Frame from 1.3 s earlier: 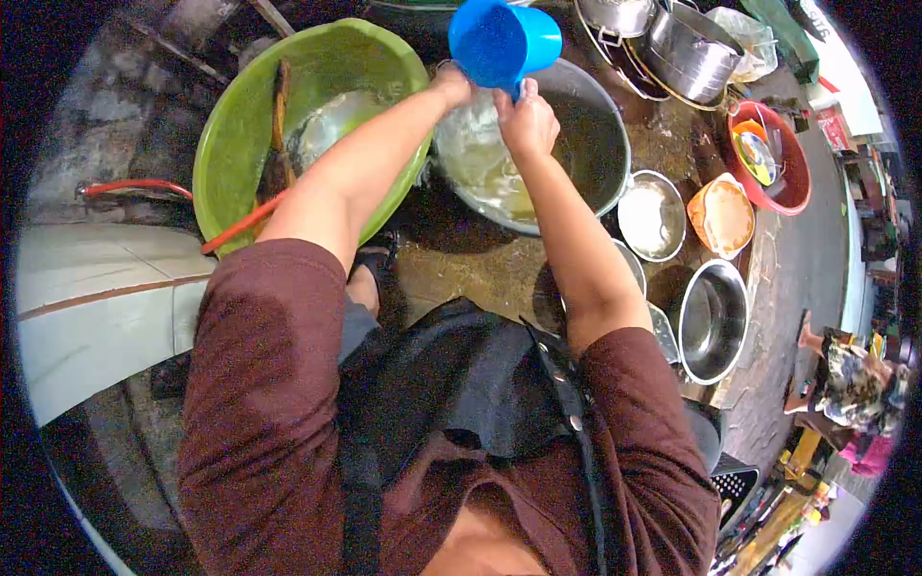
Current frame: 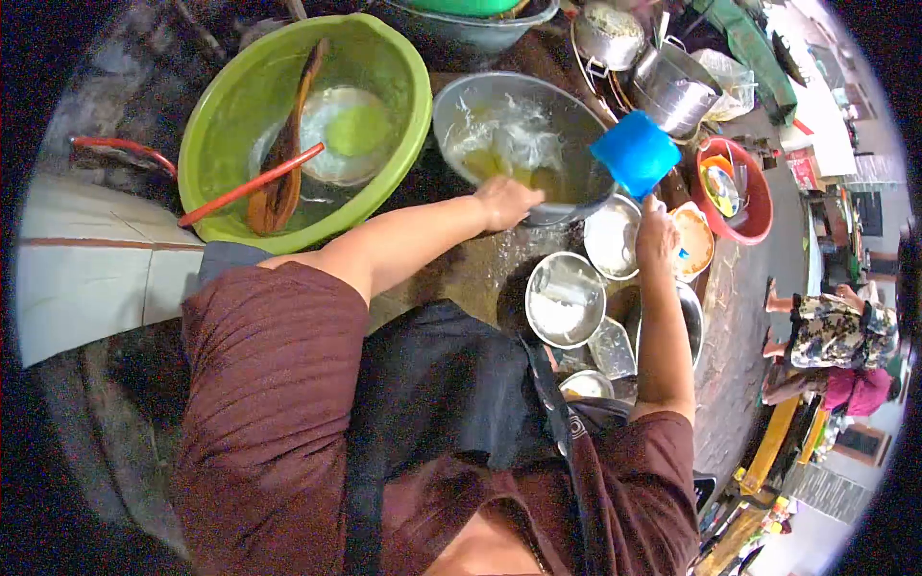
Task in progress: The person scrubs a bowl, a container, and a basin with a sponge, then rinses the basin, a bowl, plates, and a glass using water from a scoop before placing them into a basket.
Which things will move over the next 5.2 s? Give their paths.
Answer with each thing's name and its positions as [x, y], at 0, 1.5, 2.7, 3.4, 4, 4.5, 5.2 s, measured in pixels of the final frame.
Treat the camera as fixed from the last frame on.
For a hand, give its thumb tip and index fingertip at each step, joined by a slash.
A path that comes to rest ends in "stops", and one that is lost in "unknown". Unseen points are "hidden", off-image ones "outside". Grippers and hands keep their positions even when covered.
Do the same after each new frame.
blue plastic water scoop: [635, 154] [459, 1] [613, 97] [652, 80] [355, 72] [390, 70] [598, 104]
large grey plastic basin: [521, 147] [529, 122] [521, 124] [540, 152] [512, 160] [520, 170] [525, 158]
left hand: [525, 209]/[531, 201] [456, 110]/[453, 109] [467, 89]/[454, 94] [555, 184]/[560, 175] [475, 181]/[469, 156] [452, 139]/[448, 131] [473, 106]/[467, 92]
right hand: [651, 213]/[651, 206] [450, 53]/[469, 56] [620, 141]/[645, 140] [656, 133]/[680, 126] [393, 110]/[393, 100] [412, 102]/[414, 122] [587, 134]/[600, 141]

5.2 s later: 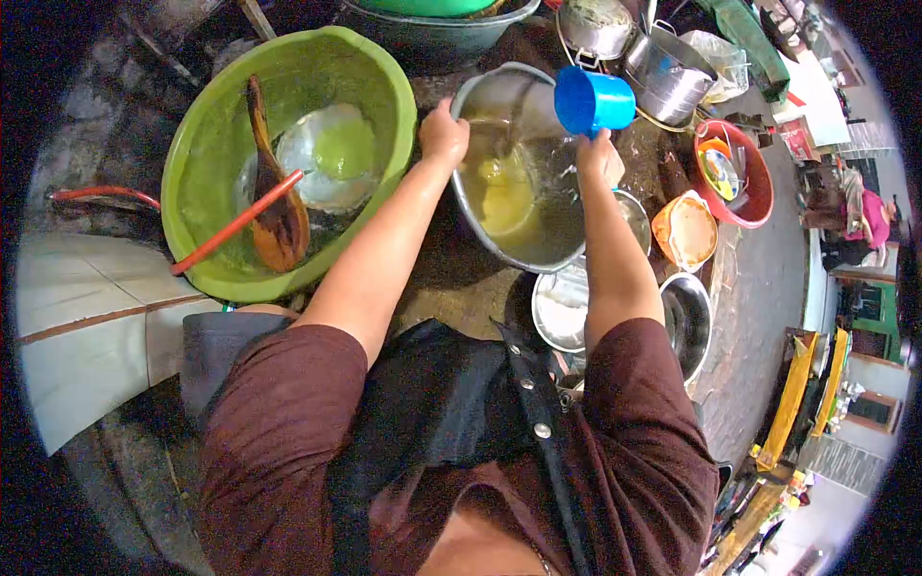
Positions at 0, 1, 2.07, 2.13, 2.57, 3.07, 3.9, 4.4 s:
blue plastic water scoop: [594, 102] [333, 109] stops
large grey plastic basin: [521, 168] [576, 209] [658, 266] [652, 262] [775, 265] [627, 572] outside outside
left hand: [462, 118]/[454, 102] [536, 149]/[522, 143] [702, 403]/[714, 396] [709, 393]/[723, 384] [815, 130]/[788, 93] unknown
right hand: [585, 136]/[599, 142] [494, 149]/[499, 142] [582, 241]/[573, 240] [596, 239]/[587, 238] [807, 311]/[805, 309] unknown

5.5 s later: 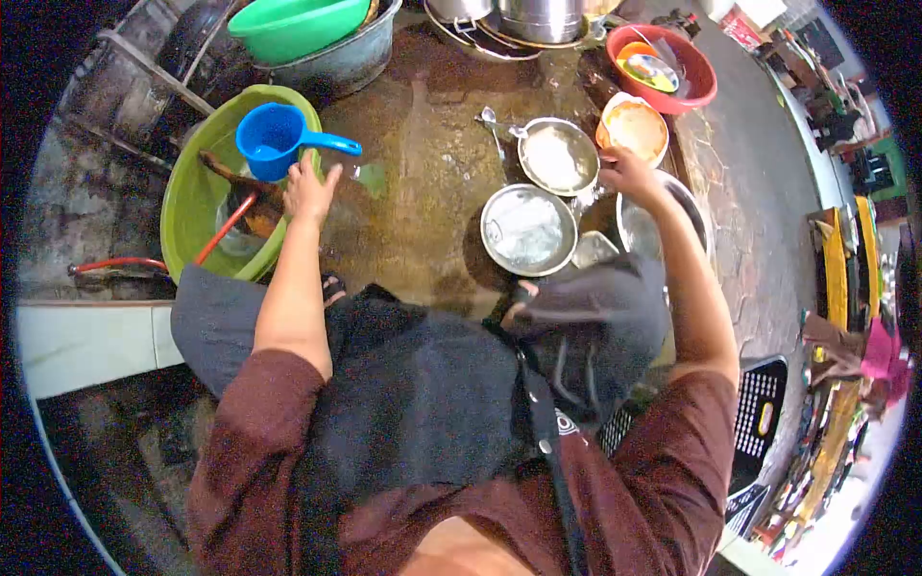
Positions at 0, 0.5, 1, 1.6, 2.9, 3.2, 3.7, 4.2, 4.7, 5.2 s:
white plate with yellow rim: [635, 130] [635, 130] [635, 130] [635, 130] [635, 130] [636, 132] [621, 112] [608, 109] [550, 144] [529, 145]
metal spoons: [494, 130] [494, 130] [487, 124] [490, 118] [459, 154] stops
left hand: [339, 170]/[308, 151] [329, 154]/[308, 127] [328, 151]/[309, 127] [329, 149]/[309, 125] [329, 147]/[310, 125] [326, 152]/[308, 128] [328, 150]/[310, 126] [328, 149]/[308, 128] [327, 150]/[305, 133] [325, 151]/[306, 137]
right hand: [603, 177]/[604, 158] [497, 133]/[496, 125] [490, 134]/[491, 135] [505, 123]/[504, 125] [646, 134]/[670, 142] [649, 145]/[664, 154] [640, 113]/[645, 117] [641, 127]/[642, 126] [580, 153]/[586, 151] [558, 161]/[558, 168]

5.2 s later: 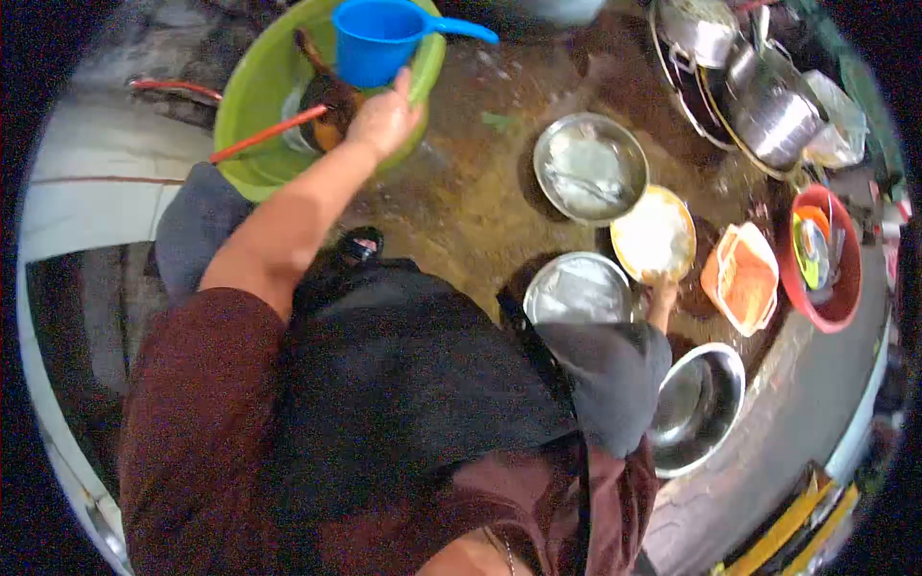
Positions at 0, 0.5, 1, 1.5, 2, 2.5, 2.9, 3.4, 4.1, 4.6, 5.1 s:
small steel bowl: [591, 168] [591, 168] [591, 168] [579, 163] [568, 186] stops
shallow round steel pan: [578, 294] [570, 294] [480, 218] [453, 212] stops
clear plastic container: [653, 394] [653, 394] [653, 394] [653, 394] [622, 334] [554, 228] [410, 117] [343, 124] [392, 155] [413, 139] [420, 155]
left hand: [417, 108]/[404, 77] [422, 106]/[407, 74] [428, 102]/[419, 68] [429, 100]/[417, 66] [423, 105]/[410, 69] [355, 96]/[367, 114] [355, 98]/[369, 106] [372, 68]/[393, 74] [370, 68]/[393, 77] [393, 76]/[428, 93] [356, 94]/[372, 93]
right hand: [666, 271]/[660, 274] [613, 308]/[618, 299] [520, 236]/[536, 221] [553, 228]/[557, 211] [617, 379]/[628, 374] [611, 238]/[609, 225] [485, 153]/[486, 150] [426, 145]/[432, 141] [489, 149]/[487, 154] [495, 152]/[488, 154] [472, 185]/[472, 180]

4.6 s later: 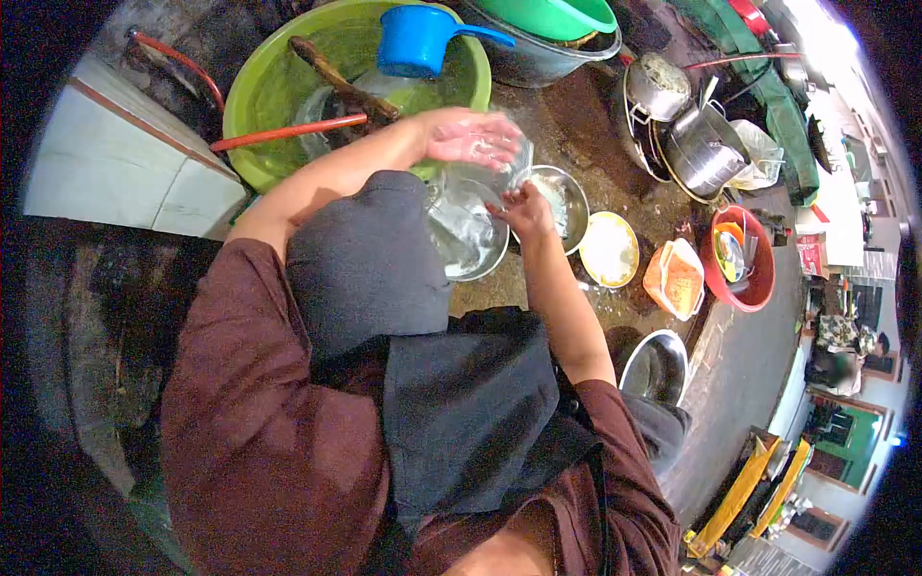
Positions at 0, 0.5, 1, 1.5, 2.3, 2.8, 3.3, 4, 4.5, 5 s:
clear plastic container: [490, 166] [501, 179] [488, 206] [546, 204] [727, 411] [587, 532] [583, 526] [578, 519] [589, 514] [762, 448]
large wooden spatula: [350, 92] [350, 92] [350, 92] [350, 92] hidden hidden hidden [342, 112] [354, 97] [354, 100]
left hand: [497, 113]/[514, 132] [398, 110]/[405, 112] [506, 140]/[510, 147] [413, 99]/[418, 102] [399, 141]/[398, 140] [386, 119]/[389, 113] [365, 122]/[353, 100] [370, 130]/[371, 103] [354, 129]/[353, 97] [356, 129]/[336, 125]
right hand: [523, 183]/[520, 184] [508, 208]/[507, 204] [487, 196]/[491, 191] [550, 243]/[546, 241] [743, 451]/[741, 446] [568, 551]/[574, 545] [686, 520]/[685, 516] [560, 534]/[559, 534] [572, 516]/[572, 519] [741, 482]/[752, 468]

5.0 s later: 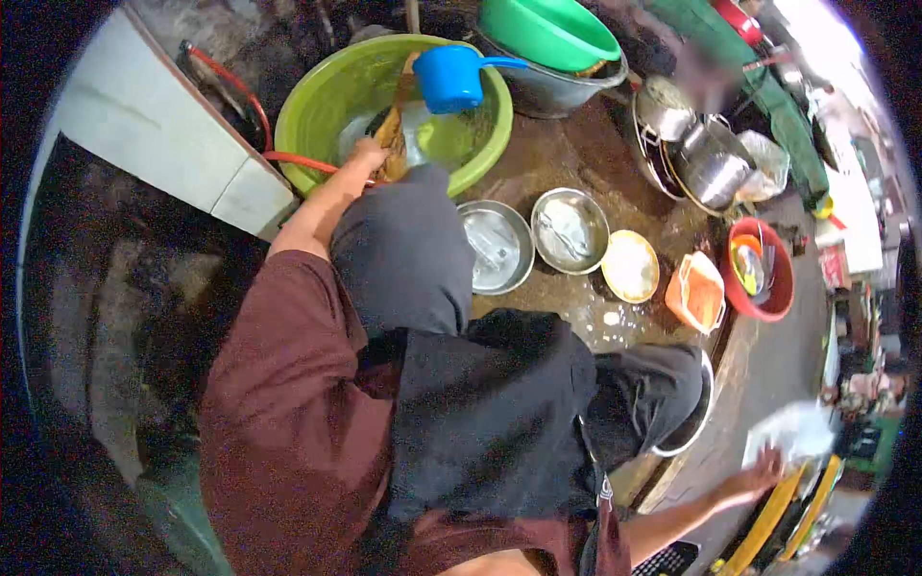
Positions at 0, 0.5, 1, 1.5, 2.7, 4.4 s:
clear plastic container: [789, 436] [414, 115] [424, 132] [414, 133] [682, 570] [606, 541]
large wooden spatula: [393, 127] [382, 128] [384, 125] [397, 129] [357, 104] hidden
left hand: [397, 150]/[377, 147] [369, 139]/[366, 146] [382, 127]/[373, 128] [398, 139]/[400, 141] [364, 119]/[364, 118] [724, 257]/[720, 250]
right hand: [771, 469]/[780, 455] [414, 166]/[401, 156] [420, 165]/[418, 163] [405, 156]/[404, 154] outside outside

